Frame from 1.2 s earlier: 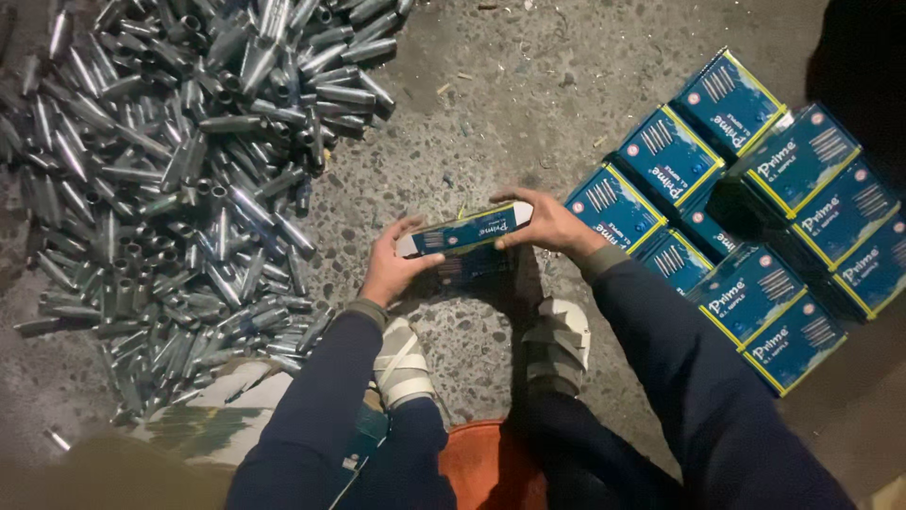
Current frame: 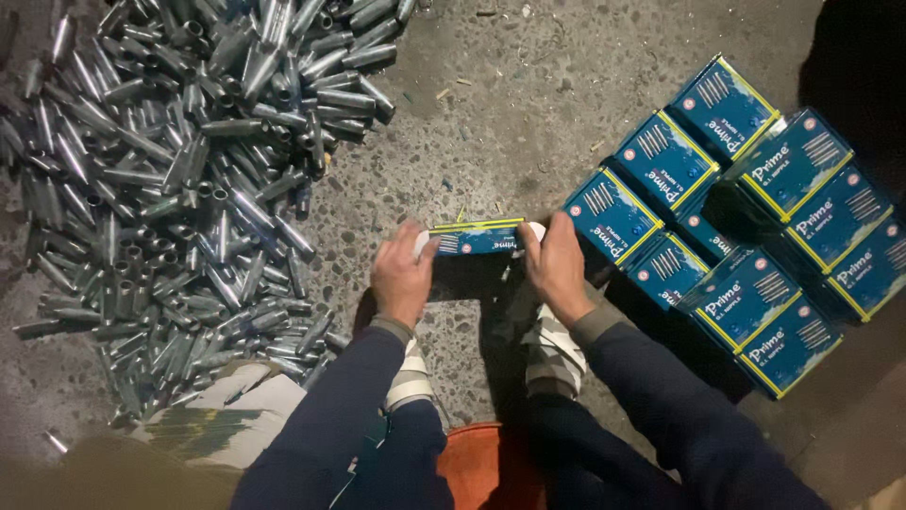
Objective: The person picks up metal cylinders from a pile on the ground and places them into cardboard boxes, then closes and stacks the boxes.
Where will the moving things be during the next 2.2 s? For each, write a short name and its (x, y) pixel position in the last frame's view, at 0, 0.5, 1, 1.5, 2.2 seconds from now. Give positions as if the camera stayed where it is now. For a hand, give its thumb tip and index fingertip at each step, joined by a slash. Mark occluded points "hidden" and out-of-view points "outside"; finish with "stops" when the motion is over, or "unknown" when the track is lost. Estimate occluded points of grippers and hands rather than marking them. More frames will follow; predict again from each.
left hand: (435, 238)/(416, 223) (444, 254)/(437, 218) (438, 246)/(428, 215) (444, 225)/(432, 211) (466, 262)/(457, 212)
right hand: (523, 225)/(545, 222) (508, 246)/(519, 199) (523, 237)/(513, 205) (509, 218)/(513, 206) (499, 244)/(464, 124)

